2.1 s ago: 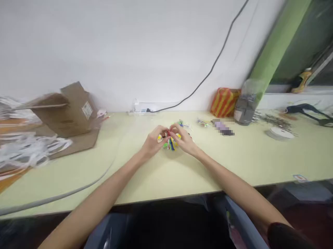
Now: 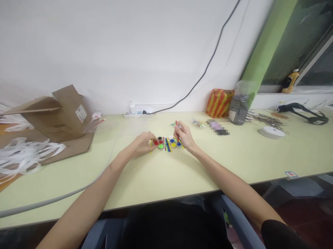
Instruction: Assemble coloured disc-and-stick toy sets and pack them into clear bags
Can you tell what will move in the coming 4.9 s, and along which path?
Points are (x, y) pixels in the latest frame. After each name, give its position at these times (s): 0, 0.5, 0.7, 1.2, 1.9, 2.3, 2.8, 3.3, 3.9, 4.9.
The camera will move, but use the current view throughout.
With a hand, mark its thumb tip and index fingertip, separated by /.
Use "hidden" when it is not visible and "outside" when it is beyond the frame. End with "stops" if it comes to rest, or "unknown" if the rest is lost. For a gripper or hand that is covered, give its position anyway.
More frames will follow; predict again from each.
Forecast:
red plastic stick: (177, 129) (170, 129) (168, 134) (144, 140) (148, 147) stops
left hand: (157, 145)/(158, 144) (160, 142)/(160, 141) (166, 144)/(163, 147) (142, 148)/(138, 148) (149, 148)/(144, 149) (149, 145)/(144, 147) (149, 143)/(145, 147) stops
right hand: (174, 125)/(177, 130) (169, 129)/(170, 135) (165, 134)/(166, 139) (169, 132)/(168, 132) (180, 125)/(177, 125) (229, 132)/(227, 129) (229, 134)/(227, 131) (227, 135)/(224, 133) (241, 130)/(242, 126) (197, 127)/(196, 124)

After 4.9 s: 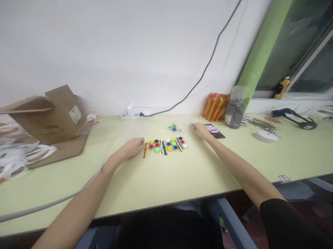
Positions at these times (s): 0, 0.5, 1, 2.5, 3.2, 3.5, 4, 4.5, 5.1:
blue plastic disc: (174, 129) (174, 129) (174, 127) (166, 151) (156, 140) (154, 145) (151, 150) stops
blue plastic stick: (174, 129) (174, 129) (172, 125) (169, 141) (177, 134) (178, 133) (178, 133) (178, 133) (172, 137)
left hand: (145, 144)/(142, 148) (145, 142)/(143, 146) (145, 139)/(145, 141) (158, 143)/(158, 146) (158, 144)/(158, 140) (154, 147)/(156, 144) (152, 152)/(155, 151) (152, 153)/(151, 152) (154, 151)/(150, 151)
right hand: (195, 130)/(193, 127) (179, 129)/(178, 126) (176, 127)/(174, 126) (163, 137)/(167, 145) (171, 129)/(170, 137) (172, 128)/(171, 137) (172, 130)/(171, 138) (171, 131)/(170, 139) (166, 135)/(165, 138)

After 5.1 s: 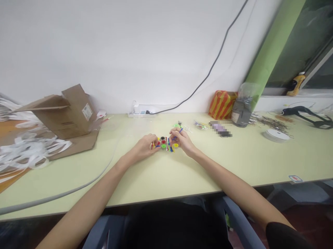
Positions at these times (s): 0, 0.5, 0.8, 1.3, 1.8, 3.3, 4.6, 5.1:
blue plastic stick: (178, 133) (173, 138) (172, 139) (168, 147) (165, 155) (162, 155) (149, 146) (150, 146)
white plastic stick: hidden hidden hidden (162, 152) (168, 142) (168, 143) (168, 145) (171, 144)
left hand: (160, 147)/(156, 147) (167, 146)/(161, 149) (164, 144)/(162, 148) (147, 140)/(145, 144) (166, 151)/(169, 151) (166, 149)/(166, 152) (149, 144)/(148, 145) (149, 144)/(148, 146)
right hand: (172, 131)/(172, 135) (169, 134)/(171, 135) (167, 141)/(167, 141) (175, 130)/(176, 132) (169, 136)/(170, 138) (169, 139)/(168, 140) (166, 140)/(167, 142) (170, 140)/(171, 142)

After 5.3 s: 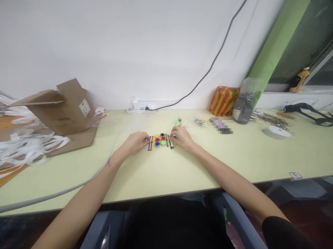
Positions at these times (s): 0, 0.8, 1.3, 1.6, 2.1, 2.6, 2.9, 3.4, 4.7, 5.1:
green plastic disc: (177, 122) (177, 122) (177, 122) (177, 122) hidden hidden hidden (165, 133) (158, 134) (144, 127)
green plastic stick: (175, 122) (175, 122) (175, 122) (175, 122) (172, 124) (168, 126) (165, 128) (167, 130) hidden (209, 112)
left hand: (149, 141)/(148, 143) (150, 141)/(149, 143) (150, 141)/(149, 143) (149, 140)/(148, 143) (149, 135)/(149, 138) (164, 142)/(161, 142) (163, 137)/(160, 138) (163, 138)/(162, 135) (161, 136)/(160, 138) (146, 130)/(148, 128)
right hand: (169, 138)/(170, 140) (167, 139)/(168, 140) (174, 131)/(173, 133) (183, 124)/(180, 121) (175, 120)/(173, 121) (160, 136)/(162, 139) (164, 131)/(162, 135) (163, 133)/(164, 134) (166, 129)/(172, 137) (210, 111)/(207, 119)

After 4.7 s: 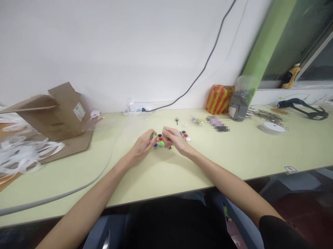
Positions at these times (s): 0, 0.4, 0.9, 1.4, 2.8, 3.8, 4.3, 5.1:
green plastic disc: (155, 135) (141, 129) (141, 134) (143, 137) stops
green plastic stick: hidden (205, 111) (205, 118) hidden (152, 147) stops
white plastic disc: (183, 124) (183, 124) (183, 124) (183, 124) (183, 124) (156, 131) (157, 135) (141, 129)
white plastic stick: hidden (184, 124) (184, 124) (184, 124) (184, 124) (157, 130) (160, 132) (167, 126)
left hand: (157, 137)/(157, 139) (142, 132)/(145, 129) (143, 136)/(144, 135) (145, 139)/(146, 138) (141, 134)/(144, 134) (157, 137)/(159, 132) (159, 139)/(159, 137) (145, 131)/(146, 130)
right hand: (162, 130)/(168, 138) (206, 110)/(203, 118) (202, 114)/(202, 122) (195, 117)/(191, 121) (188, 121)/(187, 121) (156, 134)/(159, 134) (157, 136)/(161, 135) (165, 129)/(169, 131)

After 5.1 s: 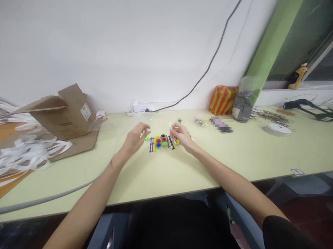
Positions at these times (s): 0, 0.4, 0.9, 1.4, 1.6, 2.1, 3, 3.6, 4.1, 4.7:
white plastic disc: (146, 129) (143, 131) (144, 137) (146, 141) (147, 142) (146, 143) (146, 143) (146, 143) (146, 143) hidden
white plastic stick: (171, 127) (170, 127) (169, 127) (168, 128) (168, 128) (167, 135) (157, 142) (152, 146) (152, 146) hidden
black disc-and-stick top: (180, 121) (180, 121) (180, 121) (180, 121) (180, 121) (180, 121) (180, 121) (180, 121) (180, 119) (162, 134)
left hand: (150, 131)/(150, 130) (148, 133)/(146, 132) (149, 139)/(148, 137) (148, 143)/(145, 142) (148, 143)/(144, 144) (146, 134)/(142, 141) (146, 136)/(142, 143) (146, 136)/(142, 143) (145, 133)/(141, 140) (163, 139)/(164, 134)
right hand: (169, 129)/(173, 132) (169, 129)/(172, 132) (168, 130)/(171, 134) (167, 131)/(169, 135) (167, 131)/(170, 135) (166, 129)/(167, 136) (153, 139)/(156, 144) (186, 116)/(185, 115) (181, 123)/(180, 121) (163, 133)/(163, 136)

